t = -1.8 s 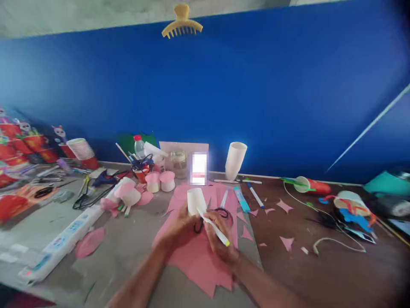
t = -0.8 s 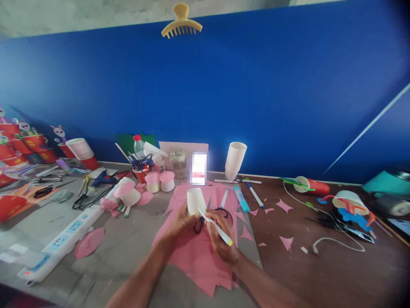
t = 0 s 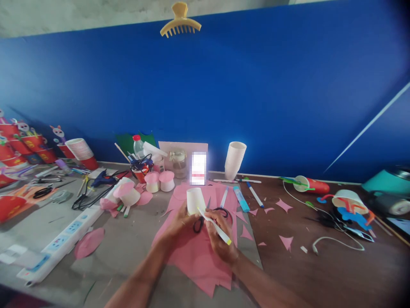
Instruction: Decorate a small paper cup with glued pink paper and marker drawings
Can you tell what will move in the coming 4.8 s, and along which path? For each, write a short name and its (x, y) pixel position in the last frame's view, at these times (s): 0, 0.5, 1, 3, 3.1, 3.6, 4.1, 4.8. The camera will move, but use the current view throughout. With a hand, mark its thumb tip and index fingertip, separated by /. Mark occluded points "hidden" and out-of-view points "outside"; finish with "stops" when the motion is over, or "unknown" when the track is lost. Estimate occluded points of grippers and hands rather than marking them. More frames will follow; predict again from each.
white marker with yellow end: (217, 228) (219, 226) (220, 220) (214, 213) (214, 213) (214, 213) (213, 233) (212, 234)
right hand: (209, 221)/(205, 216) (211, 218)/(207, 213) (215, 216)/(212, 207) (210, 211)/(208, 200) (210, 211)/(209, 199) (210, 212)/(208, 200) (202, 237)/(201, 216) (202, 228)/(197, 213)

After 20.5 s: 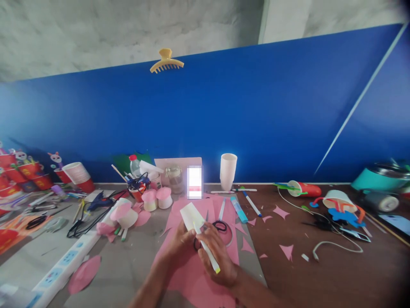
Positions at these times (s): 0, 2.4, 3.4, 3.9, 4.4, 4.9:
white marker with yellow end: (209, 253) (215, 241) (206, 254) (206, 252) stops
right hand: (202, 249)/(195, 238) (211, 238)/(204, 227) (200, 252)/(193, 239) (201, 249)/(194, 236) (202, 248)/(196, 236) (202, 246)/(195, 235)

